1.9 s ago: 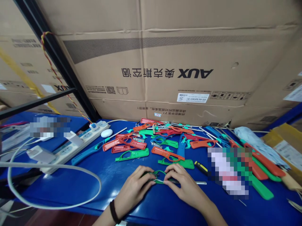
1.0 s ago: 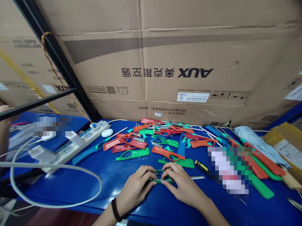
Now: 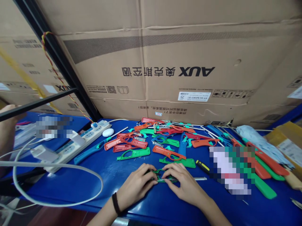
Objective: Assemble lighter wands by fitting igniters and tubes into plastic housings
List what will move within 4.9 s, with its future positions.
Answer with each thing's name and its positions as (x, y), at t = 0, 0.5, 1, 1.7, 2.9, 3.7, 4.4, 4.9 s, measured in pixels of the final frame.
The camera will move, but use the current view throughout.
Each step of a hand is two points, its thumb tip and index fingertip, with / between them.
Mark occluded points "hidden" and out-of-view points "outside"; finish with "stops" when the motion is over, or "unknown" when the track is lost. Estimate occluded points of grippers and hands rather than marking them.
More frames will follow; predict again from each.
right hand: (167, 180)/(163, 180) (169, 181)/(165, 181) (171, 183)/(167, 183) (171, 181)/(166, 182) (180, 181)/(177, 179) (180, 182)/(175, 180) (181, 179)/(174, 181) (182, 192)/(173, 182)

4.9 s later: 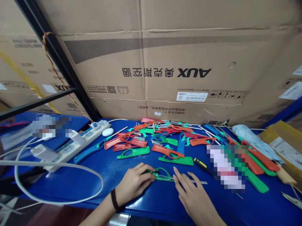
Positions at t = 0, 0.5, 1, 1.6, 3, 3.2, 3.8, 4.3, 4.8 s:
small teal trigger piece: hidden hidden hidden (168, 146) (168, 146) (169, 144) (162, 168) (161, 170) (161, 166)
left hand: (152, 179)/(156, 181) (153, 179)/(155, 178) (152, 146)/(151, 148) (153, 151)/(152, 155) (150, 159)/(154, 157) (152, 161)/(155, 162) (149, 177)/(157, 173) (150, 176)/(157, 174) (152, 178)/(157, 174)
right hand: (180, 189)/(172, 180) (171, 174)/(166, 169) (162, 149)/(161, 150) (165, 181)/(165, 177) (172, 147)/(171, 148) (173, 145)/(173, 148) (168, 170)/(168, 174) (169, 173)/(168, 176) (169, 169)/(169, 172)

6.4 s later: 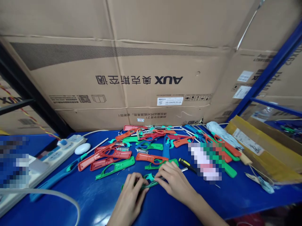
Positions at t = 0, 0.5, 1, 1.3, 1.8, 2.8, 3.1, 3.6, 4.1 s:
green lighter housing with metal tube: (149, 182) (149, 182) (148, 182) (149, 183) (148, 184) (144, 188) stops
small teal trigger piece: (150, 178) (149, 178) (149, 180) (149, 182) (148, 182) (146, 186) stops
left hand: (146, 188)/(149, 188) (148, 187)/(151, 184) (146, 188)/(148, 192) (146, 189)/(151, 188) (142, 193)/(148, 192) (139, 196)/(148, 193) (138, 195)/(141, 192) (139, 195)/(142, 187) (139, 193)/(146, 182)
right hand: (157, 179)/(156, 181) (156, 180)/(156, 180) (155, 181)/(155, 182) (156, 181)/(155, 182) (155, 182)/(155, 186) (152, 187)/(152, 189) (154, 187)/(150, 189) (153, 187)/(151, 192) (153, 186)/(148, 184)

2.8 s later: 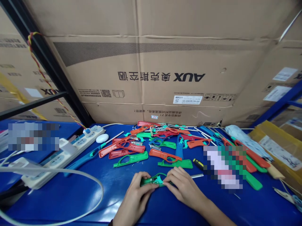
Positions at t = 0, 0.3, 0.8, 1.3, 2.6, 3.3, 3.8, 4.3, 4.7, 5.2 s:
green lighter housing with metal tube: (158, 181) (157, 181) (158, 182) (160, 189) (163, 188) (162, 189) (158, 185) (167, 179) (172, 178) (166, 180)
small teal trigger piece: (159, 180) (159, 179) (159, 179) (158, 176) (157, 175) (158, 177) (154, 179) (161, 172) (167, 172) (164, 172)
left hand: (152, 188)/(161, 187) (152, 187)/(154, 184) (152, 187)/(155, 180) (152, 185)/(159, 176) (153, 185)/(158, 176) (152, 185)/(162, 174) (149, 185)/(153, 168) (157, 176)/(165, 164) (161, 179)/(163, 171) (161, 177)/(164, 173)
right hand: (165, 182)/(165, 184) (167, 182)/(163, 184) (166, 182)/(164, 186) (166, 181)/(161, 179) (164, 179)/(163, 180) (163, 179)/(158, 176) (159, 180)/(153, 181) (166, 173)/(161, 173) (169, 182)/(166, 176) (166, 185)/(164, 176)

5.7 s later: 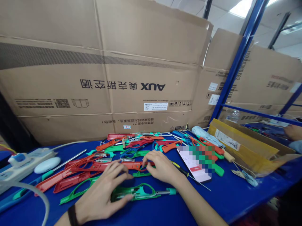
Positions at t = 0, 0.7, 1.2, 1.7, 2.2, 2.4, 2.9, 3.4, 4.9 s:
green plastic housing cover: (83, 188) (95, 183) (93, 176) (129, 187) (135, 189) (135, 186) (133, 175) (140, 186) (131, 187)
left hand: (130, 195)/(134, 182) (91, 179)/(99, 178) (84, 177)/(95, 176) (129, 201)/(136, 204) (134, 197)/(143, 194) (134, 202)/(147, 194) (128, 187)/(135, 166) (136, 197)/(143, 177) (126, 198)/(129, 183)
right hand: (150, 164)/(143, 168) (152, 176)/(149, 176) (151, 176)/(149, 176) (134, 169)/(130, 169) (140, 172)/(138, 179) (139, 186)/(140, 178) (145, 175)/(146, 168) (156, 192)/(152, 189) (153, 189)/(148, 186)

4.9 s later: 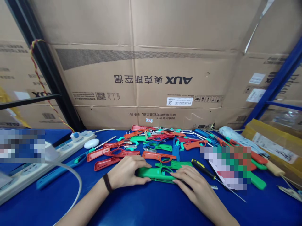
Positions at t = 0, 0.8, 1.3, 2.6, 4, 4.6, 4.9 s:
green lighter housing with metal tube: (160, 178) (161, 177) (161, 177) (162, 177) (165, 181) (161, 167) (160, 169)
green plastic housing cover: (159, 173) (160, 174) (160, 175) (161, 176) (164, 180) (160, 166) (158, 169)
left hand: (151, 182)/(153, 170) (152, 184)/(154, 170) (151, 183)/(153, 172) (150, 179)/(153, 172) (159, 188)/(151, 183) (151, 175)/(150, 174) (152, 175)/(150, 179)
right hand: (177, 181)/(171, 177) (179, 183)/(173, 178) (178, 181)/(173, 182) (175, 183)/(169, 177) (175, 182)/(171, 173) (190, 153)/(185, 148) (184, 151)/(180, 146)

